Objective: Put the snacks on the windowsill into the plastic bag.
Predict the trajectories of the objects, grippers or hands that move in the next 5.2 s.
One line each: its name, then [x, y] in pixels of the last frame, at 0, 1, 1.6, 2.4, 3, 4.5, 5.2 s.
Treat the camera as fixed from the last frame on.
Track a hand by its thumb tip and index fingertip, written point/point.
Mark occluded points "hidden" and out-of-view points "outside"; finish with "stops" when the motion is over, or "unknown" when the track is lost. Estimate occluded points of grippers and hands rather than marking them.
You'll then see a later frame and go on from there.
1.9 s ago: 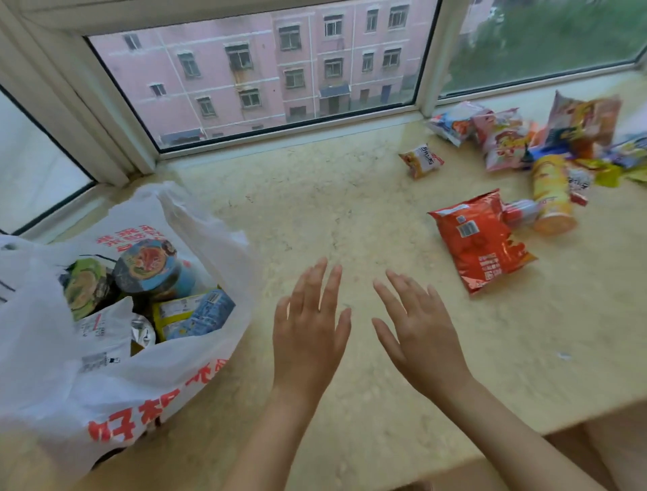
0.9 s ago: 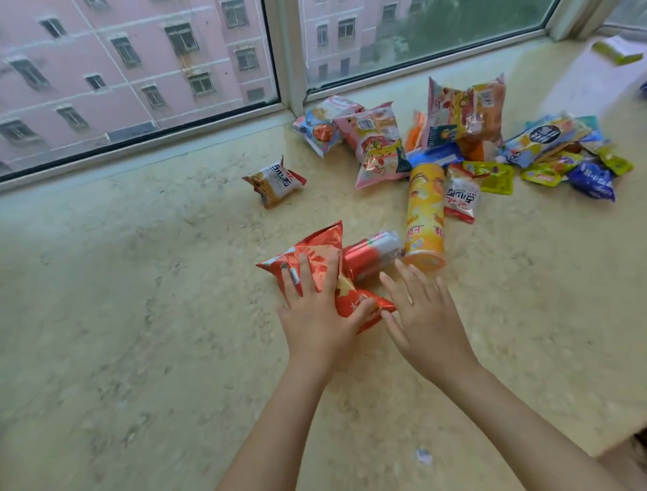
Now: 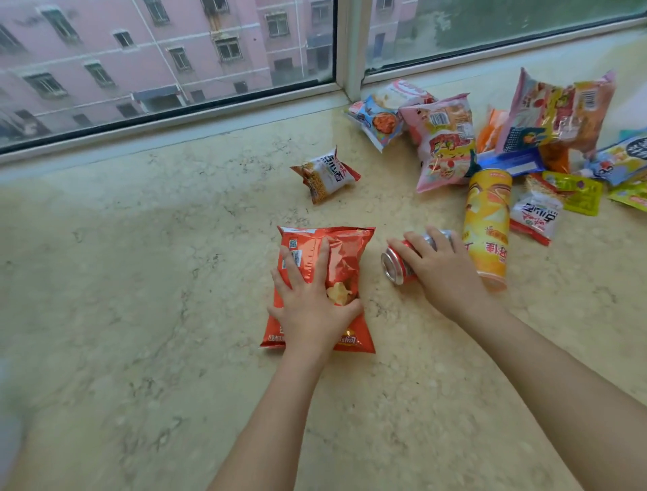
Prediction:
red chip bag: [321, 283] [207, 381] hidden hidden outside outside outside
red and silver soda can: [412, 258] [364, 417] hidden hidden hidden outside hidden
left hand: [364, 298]/[324, 238] [207, 447]/[121, 364] unknown
right hand: [431, 271]/[400, 240] [391, 439]/[341, 370] unknown

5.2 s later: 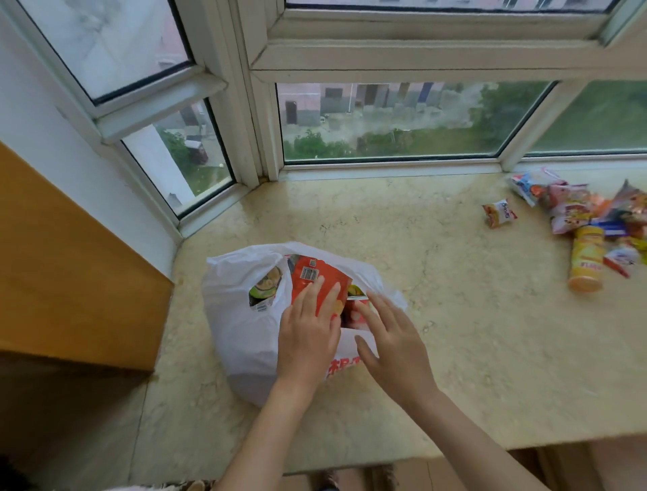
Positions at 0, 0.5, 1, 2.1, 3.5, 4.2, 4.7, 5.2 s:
yellow chip tube: [586, 258] [586, 258] [586, 258] [586, 258] [584, 265] [618, 261] outside outside
small white snack packet with red edge: [621, 257] [621, 257] [621, 257] [621, 257] [626, 258] [627, 273] outside outside
left hand: [338, 319]/[334, 285] [490, 389]/[484, 336] outside outside [597, 275]/[573, 257] [618, 273]/[604, 236] outside outside
right hand: [360, 336]/[359, 303] [521, 419]/[529, 371] outside outside outside/[622, 250] [638, 297]/[623, 276] outside outside

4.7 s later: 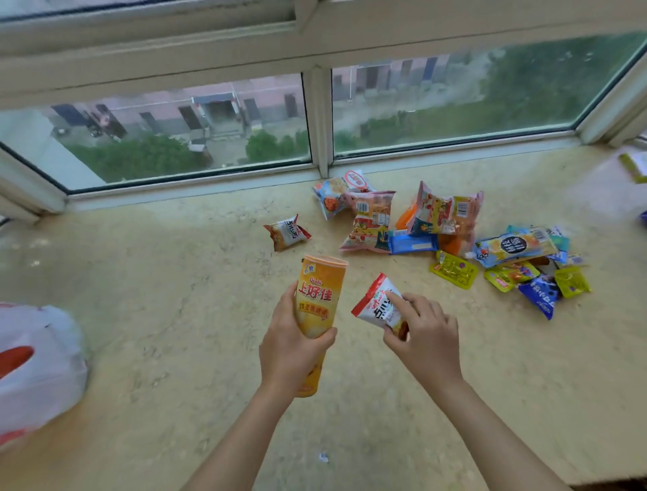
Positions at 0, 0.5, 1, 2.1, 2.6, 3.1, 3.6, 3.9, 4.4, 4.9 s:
yellow chip tube: [314, 322] [170, 419] outside outside outside outside outside [20, 366] [70, 364] [16, 374]
small white snack packet with red edge: [382, 306] [239, 416] outside outside outside outside outside outside hidden hidden
white plastic bag with red lettering: [38, 370] [38, 370] [38, 370] [38, 370] [38, 370] [38, 370] [8, 381] outside [10, 386] [5, 377]
left hand: [337, 328]/[301, 282] [178, 460]/[110, 384] outside outside outside outside outside outside [5, 387]/outside outside
right hand: [388, 336]/[390, 301] [265, 439]/[264, 389] outside outside outside outside outside outside outside outside

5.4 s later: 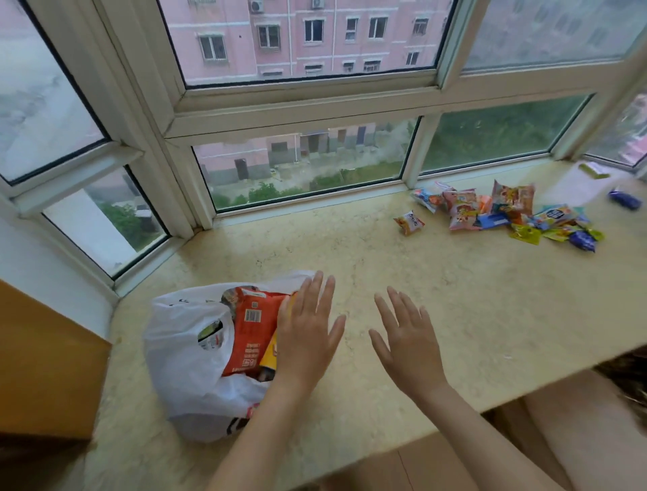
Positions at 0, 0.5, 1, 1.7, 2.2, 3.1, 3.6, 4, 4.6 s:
flat blue and teal packet: [492, 220] [492, 220] [492, 220] [492, 220] [492, 220] [499, 235] [501, 226] [492, 230] [446, 274]
yellow-green snack sachet: [526, 234] [526, 234] [526, 234] [526, 234] [526, 234] [518, 247] [536, 235] [541, 220] [513, 258]
left hand: [340, 315]/[327, 280] [536, 354]/[519, 313] [566, 301]/[553, 271] [565, 234]/[558, 207] [519, 232]/[515, 214] [503, 231]/[500, 226] [508, 223]/[504, 210] [505, 224]/[500, 208] [465, 269]/[448, 252]
right hand: [375, 331]/[381, 300] [569, 377]/[571, 341] [607, 320]/[608, 297] [608, 240]/[606, 230] [547, 235]/[545, 228] [521, 246]/[519, 234] [544, 236]/[545, 221] [556, 221]/[555, 203] [537, 261]/[535, 236]

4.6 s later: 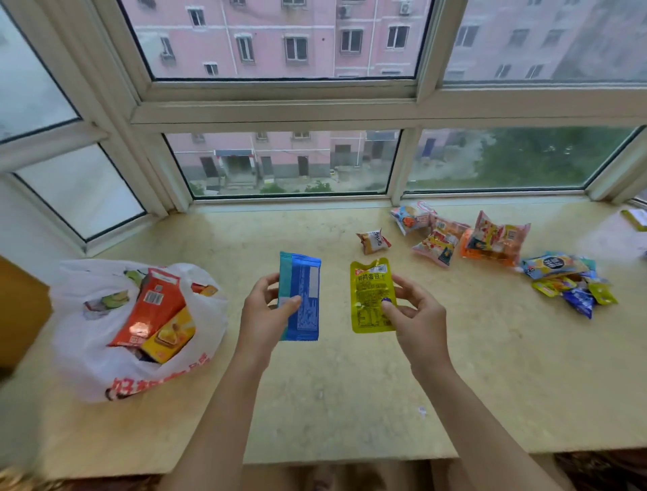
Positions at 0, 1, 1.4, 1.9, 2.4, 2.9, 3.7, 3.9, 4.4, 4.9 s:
flat blue and teal packet: [299, 297] [140, 329] [149, 309] [150, 316] [151, 323] stops
yellow-green snack sachet: [372, 296] [168, 324] [170, 313] [179, 310] stops
left hand: [297, 295]/[286, 272] [117, 330]/[108, 311] [119, 306]/[113, 288] [135, 279]/[138, 272] [246, 251]/[249, 244] [366, 259]/[369, 251] [398, 265]/[391, 235] [379, 262]/[385, 236] [376, 253]/[376, 236] [376, 257]/[377, 241]
right hand: [384, 304]/[388, 275] [169, 325]/[150, 299] [160, 306]/[166, 287] [174, 285]/[174, 270] [292, 273]/[296, 256] [425, 275]/[427, 259] [428, 274]/[436, 256] [423, 267]/[435, 247] [425, 231]/[447, 220] [426, 246]/[436, 230]

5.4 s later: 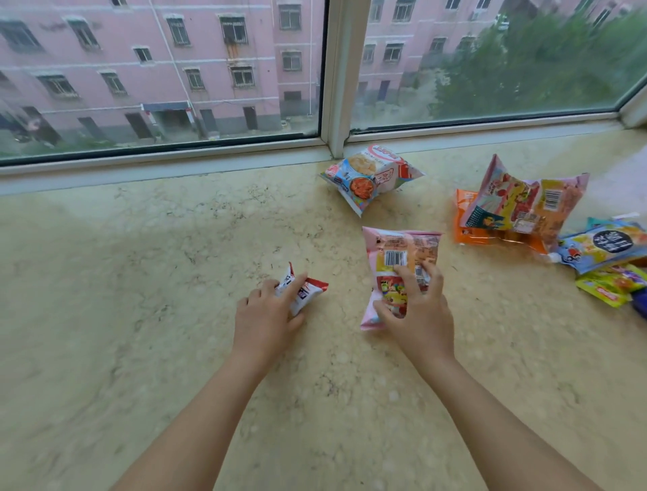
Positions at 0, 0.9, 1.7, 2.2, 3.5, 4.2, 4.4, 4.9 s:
small white and brown snack packet: [298, 290] outside hidden hidden outside outside stops
pink snack bag: [399, 275] [351, 371] outside outside [18, 427] [89, 429] stops
left hand: [302, 306]/[300, 269] outside unknown
right hand: [379, 303]/[399, 268] outside/[375, 468] unknown

